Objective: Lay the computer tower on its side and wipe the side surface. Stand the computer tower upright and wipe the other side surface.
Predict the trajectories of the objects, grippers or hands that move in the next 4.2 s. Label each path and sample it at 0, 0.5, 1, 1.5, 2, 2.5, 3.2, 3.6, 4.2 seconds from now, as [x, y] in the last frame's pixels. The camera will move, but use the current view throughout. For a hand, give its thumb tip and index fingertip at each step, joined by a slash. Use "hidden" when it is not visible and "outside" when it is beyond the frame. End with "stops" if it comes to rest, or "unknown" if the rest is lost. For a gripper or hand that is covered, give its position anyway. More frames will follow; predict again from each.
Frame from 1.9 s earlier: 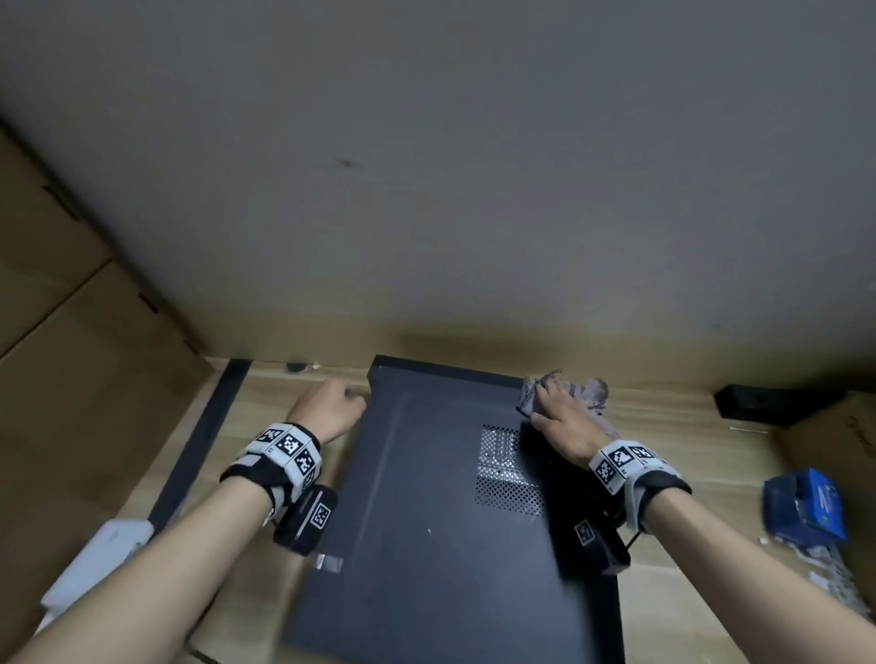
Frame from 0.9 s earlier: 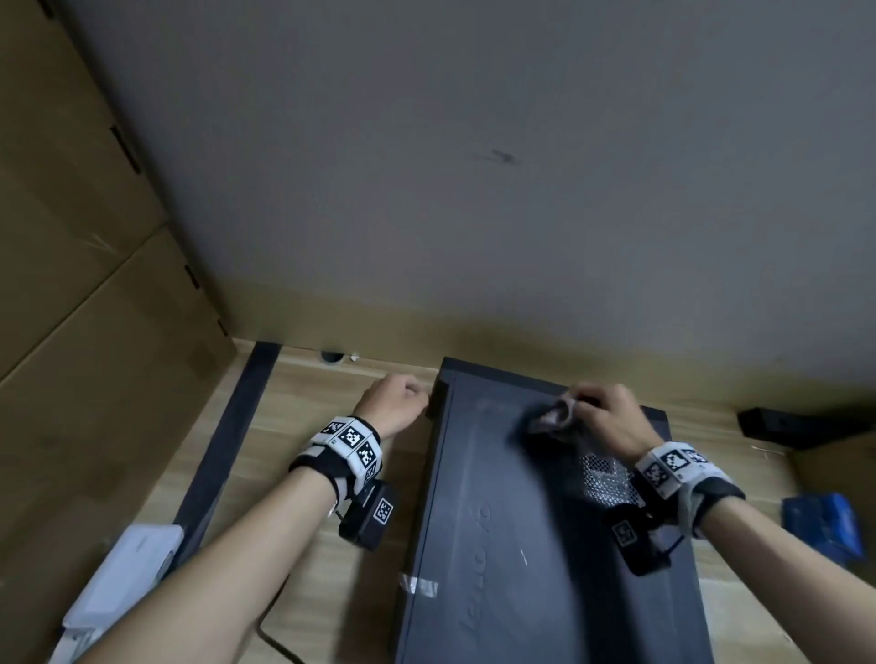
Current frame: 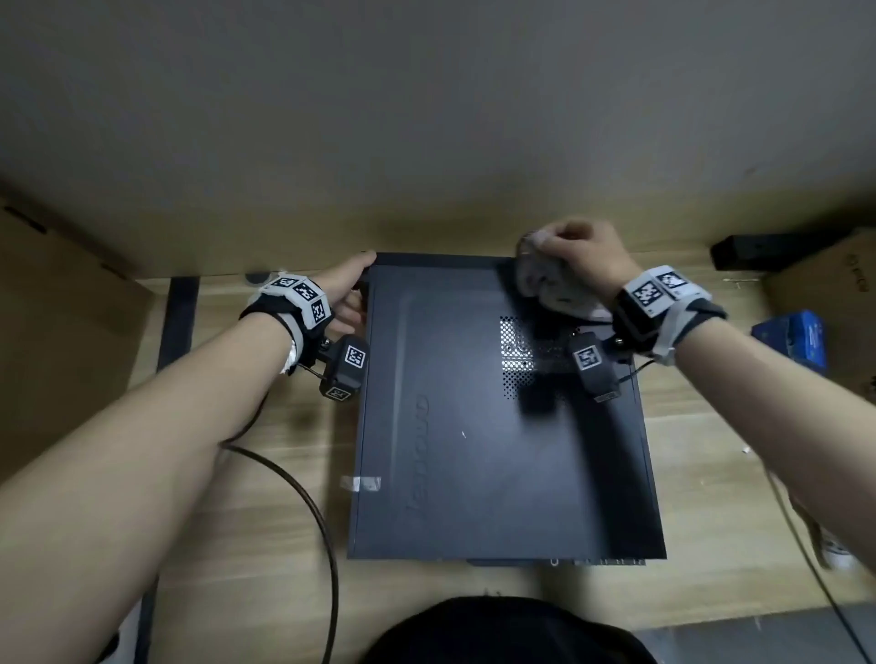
black computer tower: [501, 404] [501, 404] [501, 404] [501, 404] [501, 404] [499, 412] [507, 427] [529, 480] [591, 457]
grey cleaning cloth: [550, 278] [472, 379] [479, 650] [656, 464] [678, 318] [627, 290] [668, 291] [740, 307] [858, 422]
left hand: [378, 251]/[370, 286] [363, 335]/[361, 349] [347, 444]/[349, 467] [383, 365]/[379, 378] [366, 263]/[366, 288] [387, 246]/[381, 277] [364, 246]/[361, 279] [307, 283]/[310, 315] [339, 362]/[323, 375]
right hand: [532, 243]/[537, 243] [469, 401]/[444, 373] [471, 654]/[444, 661] [663, 420]/[652, 407] [689, 276]/[674, 286] [595, 265]/[608, 286] [646, 264]/[649, 284] [722, 278]/[724, 281] [844, 334]/[820, 363]

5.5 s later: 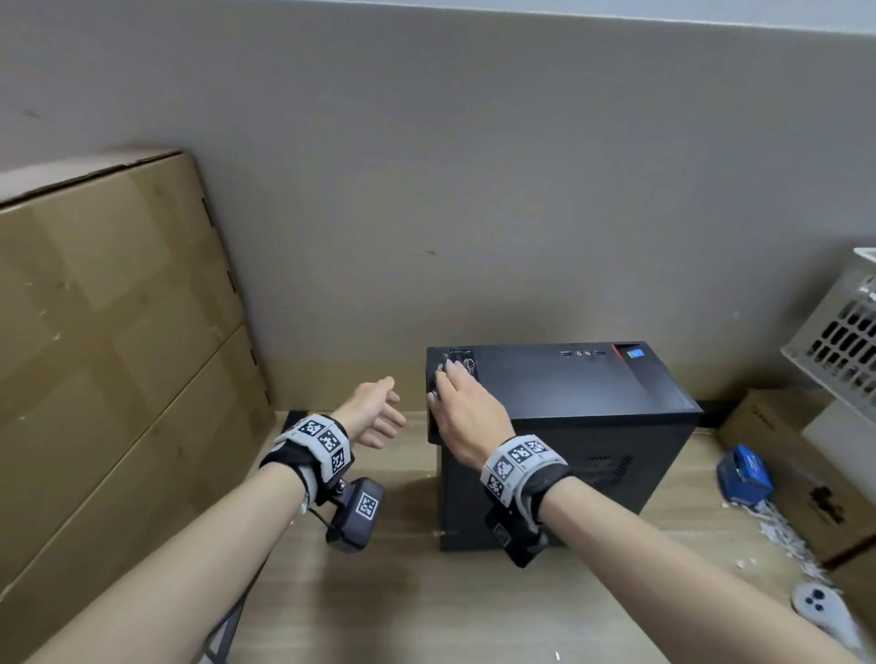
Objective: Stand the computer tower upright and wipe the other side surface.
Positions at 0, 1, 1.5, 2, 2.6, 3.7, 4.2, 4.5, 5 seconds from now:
grey cleaning cloth: [458, 368] [593, 379] [486, 390] [506, 391] [513, 393] [521, 390] [496, 383] [497, 406] [498, 445]
left hand: [389, 379]/[399, 402] [460, 385]/[436, 377] [455, 391]/[442, 395] [454, 390]/[442, 394] [457, 388]/[441, 393] [458, 384]/[446, 389] [440, 388]/[446, 389] [429, 398]/[446, 393] [435, 401]/[446, 397]
right hand: [436, 393]/[440, 392] [557, 352]/[574, 345] [480, 377]/[451, 356] [480, 363]/[460, 364] [489, 357]/[462, 356] [515, 356]/[503, 365] [466, 373]/[458, 347] [498, 406]/[463, 382] [529, 419]/[473, 424]

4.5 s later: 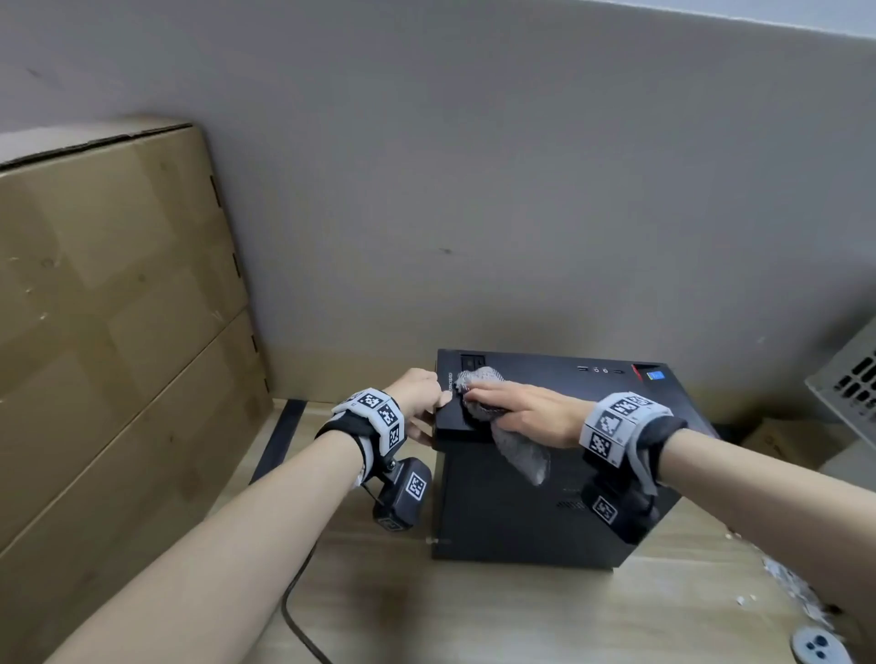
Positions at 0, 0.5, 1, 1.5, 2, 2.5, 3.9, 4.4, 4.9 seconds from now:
grey cleaning cloth: [504, 422] [502, 465] [582, 351] [515, 385] [519, 381] [519, 381] [513, 364] [651, 380] [754, 450]
left hand: [432, 406]/[450, 402] [438, 411]/[450, 406] [450, 395]/[454, 392] [451, 398]/[448, 387] [446, 401]/[455, 399] [438, 409]/[448, 396] [446, 398]/[434, 368] [461, 379]/[435, 377] [456, 376]/[429, 371]
right hand: [504, 421]/[469, 392] [537, 440]/[477, 439] [620, 297]/[570, 279] [505, 423]/[473, 406] [476, 422]/[479, 430] [479, 422]/[480, 430] [548, 370]/[525, 346] [706, 395]/[658, 381] [767, 418]/[780, 429]

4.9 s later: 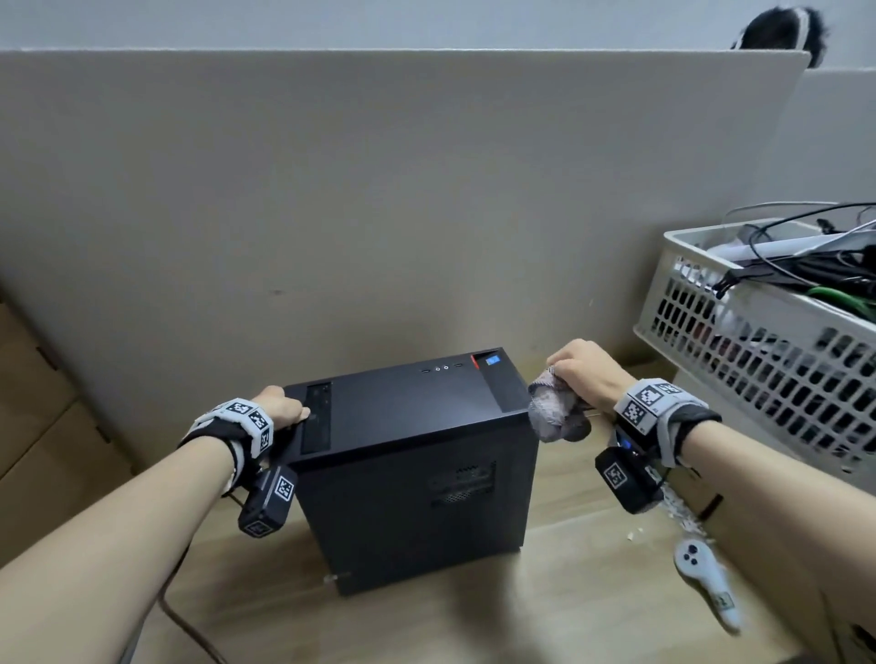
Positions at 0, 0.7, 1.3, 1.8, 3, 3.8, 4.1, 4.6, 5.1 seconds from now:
black computer tower: [415, 468] [411, 468] [405, 439] [421, 483] [440, 600] [434, 615] stops
grey cleaning cloth: [554, 408] [527, 415] [523, 394] [564, 490] outside [552, 653] outside outside outside
left hand: [303, 413]/[280, 415] [312, 429]/[282, 450] [295, 425]/[269, 429] [313, 523]/[276, 499] outside outside outside outside outside
right hand: [559, 377]/[567, 385] [492, 399]/[509, 406] [495, 382]/[511, 373] [532, 473]/[553, 458] outside outside/[546, 645] outside outside outside

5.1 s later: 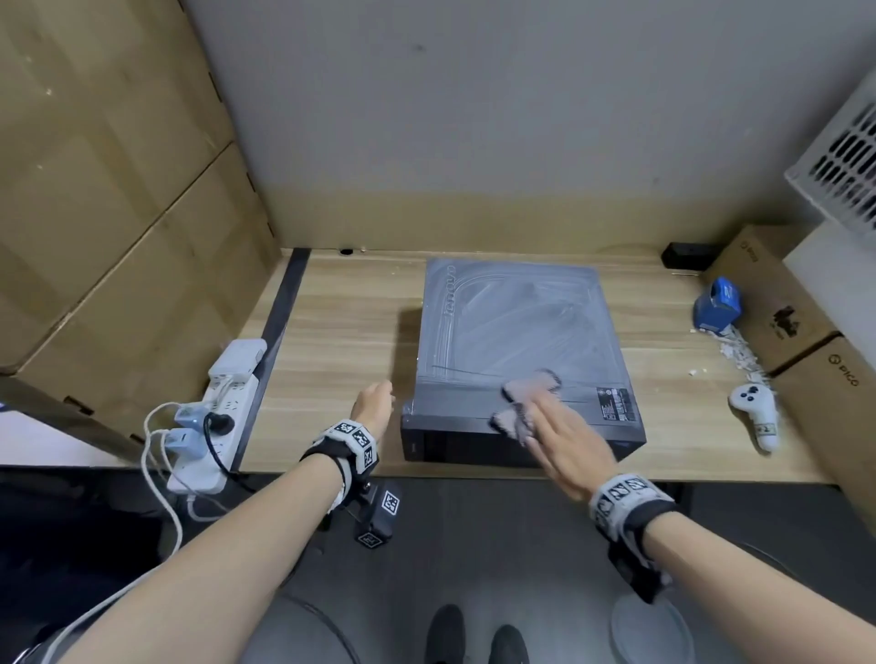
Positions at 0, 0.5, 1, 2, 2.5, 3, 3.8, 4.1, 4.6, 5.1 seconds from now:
grey cleaning cloth: [526, 401] [479, 401] [423, 406] [454, 409] [418, 398] [433, 391] [435, 390] [441, 381] [454, 382] [466, 376]
left hand: [390, 388]/[399, 397] [373, 407]/[388, 417] [360, 415]/[378, 425] [394, 404]/[402, 404] [399, 407]/[404, 404] [403, 414]/[408, 403] [405, 426]/[404, 411] stops
right hand: [528, 433]/[531, 402] [483, 433]/[475, 403] [452, 434]/[430, 431] [440, 370]/[455, 374] [417, 391]/[430, 401] [432, 421]/[431, 421] [434, 416]/[426, 416] [438, 402]/[430, 402] [450, 384]/[440, 384] [431, 404]/[434, 407]

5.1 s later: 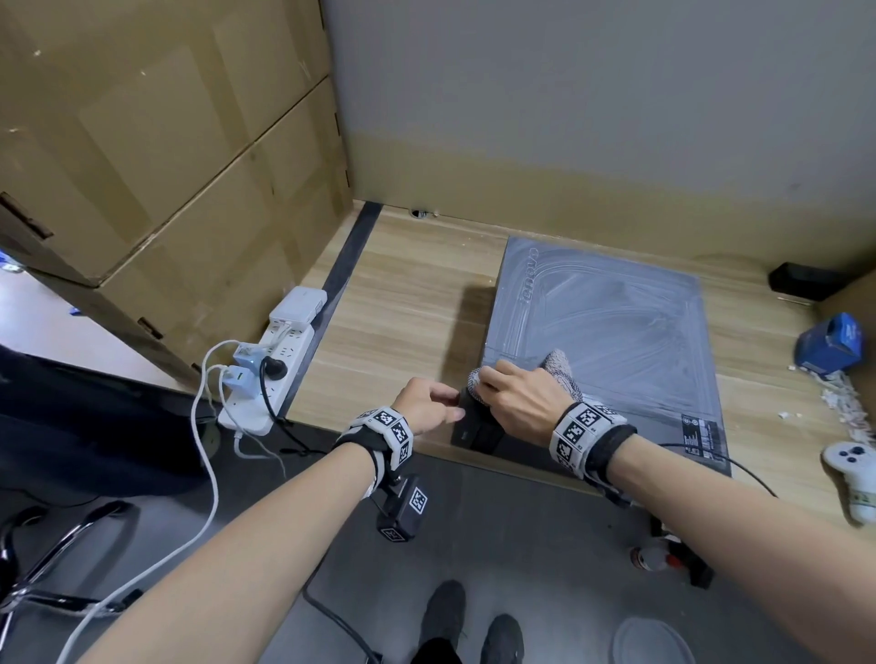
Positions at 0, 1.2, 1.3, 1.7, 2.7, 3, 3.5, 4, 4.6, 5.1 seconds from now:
grey cleaning cloth: [541, 374] [541, 372] [542, 371] [542, 377] [512, 392] [539, 413] [566, 407] [552, 399] [612, 423] [597, 394]
left hand: [460, 413]/[464, 399] [461, 412]/[457, 396] [460, 412]/[458, 397] [461, 411]/[459, 397] [464, 410]/[458, 393] [474, 410]/[470, 386] [478, 419]/[468, 386] [442, 429]/[463, 408] [493, 401]/[470, 381] [489, 402]/[464, 382]
right hand: [497, 396]/[498, 400] [486, 389]/[486, 395] [485, 387]/[486, 393] [480, 397]/[480, 402] [517, 389]/[517, 387] [551, 433]/[557, 420] [570, 432]/[566, 409] [472, 400]/[476, 402] [623, 423]/[628, 422] [574, 411]/[585, 383]

